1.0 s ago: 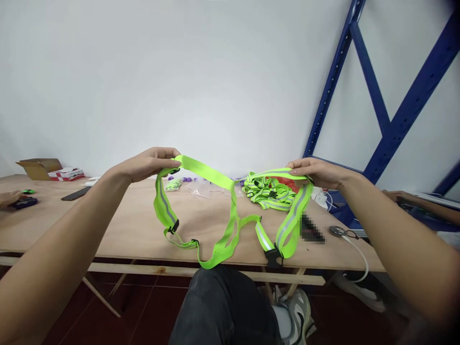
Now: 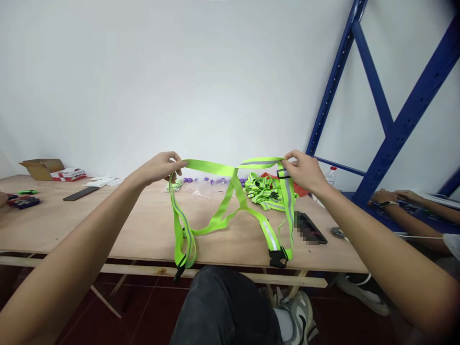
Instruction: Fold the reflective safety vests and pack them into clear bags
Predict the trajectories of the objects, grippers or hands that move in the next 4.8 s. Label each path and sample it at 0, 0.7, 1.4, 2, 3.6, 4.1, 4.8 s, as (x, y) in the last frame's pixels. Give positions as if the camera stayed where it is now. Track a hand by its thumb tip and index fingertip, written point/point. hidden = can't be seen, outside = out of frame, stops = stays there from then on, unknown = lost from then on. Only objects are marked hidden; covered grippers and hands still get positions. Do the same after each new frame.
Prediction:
neon green reflective strap vest: (234, 192) (232, 202) (225, 225) (227, 224) (223, 223) stops
left hand: (190, 166)/(182, 167) (181, 145)/(186, 146) (203, 186)/(203, 187) (187, 221)/(189, 217) (181, 219)/(183, 206) (247, 247)/(247, 235) (265, 258)/(266, 242)
right hand: (281, 162)/(283, 163) (293, 133)/(290, 137) unknown

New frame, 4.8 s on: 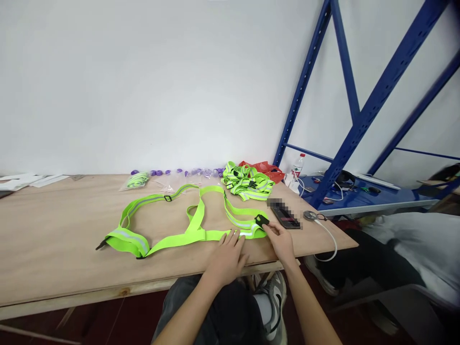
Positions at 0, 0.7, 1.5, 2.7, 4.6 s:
left hand: (248, 255)/(247, 236) (234, 231)/(230, 217) (224, 226)/(219, 219) (218, 227)/(219, 224) (113, 234)/(115, 232)
right hand: (262, 224)/(265, 225) (240, 234)/(232, 230) (248, 228)/(243, 220) (258, 236)/(254, 221) unknown

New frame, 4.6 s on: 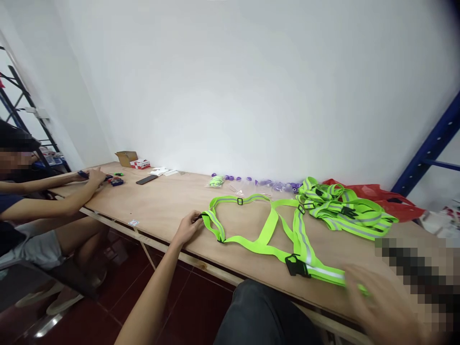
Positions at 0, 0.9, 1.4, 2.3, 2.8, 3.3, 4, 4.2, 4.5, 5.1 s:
neon green reflective strap vest: (268, 230) (267, 228) (269, 227) (286, 236) (285, 236) (283, 237) (286, 237) (284, 236) (284, 237) (283, 232)
left hand: (205, 217)/(205, 216) (193, 210)/(193, 210) unknown

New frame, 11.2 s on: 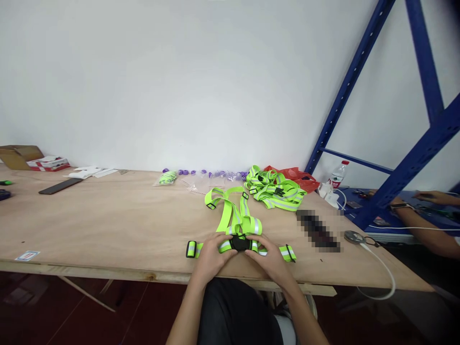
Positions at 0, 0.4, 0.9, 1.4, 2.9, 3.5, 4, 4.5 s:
neon green reflective strap vest: (236, 223) (236, 227) (236, 229) (237, 234) (234, 240) stops
left hand: (236, 250)/(234, 237) (230, 253)/(230, 231) (193, 259)/(198, 244) (193, 252)/(196, 236) (178, 271)/(187, 256) (186, 270)/(195, 250) (206, 246)/(209, 243) (219, 200)/(210, 207)
right hand: (248, 249)/(247, 237) (254, 251)/(252, 241) (294, 263)/(284, 245) (297, 246)/(289, 233) (299, 281)/(286, 265) (281, 266)/(278, 257) (258, 243)/(261, 251) (246, 195)/(247, 193)

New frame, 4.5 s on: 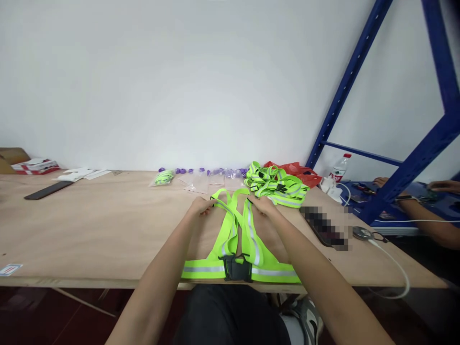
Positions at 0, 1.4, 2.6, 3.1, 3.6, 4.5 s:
neon green reflective strap vest: (234, 240) (238, 213) (235, 218) (233, 220) (233, 228) (231, 227)
left hand: (219, 200)/(210, 207) (223, 147)/(217, 148) (234, 194)/(235, 189) (221, 241)/(221, 231) (221, 257)/(224, 249) (242, 269)/(246, 251)
right hand: (247, 193)/(248, 191) (258, 161)/(260, 166) (248, 187)/(245, 180) (251, 242)/(249, 237) (259, 259)/(251, 253) (237, 206)/(241, 209)

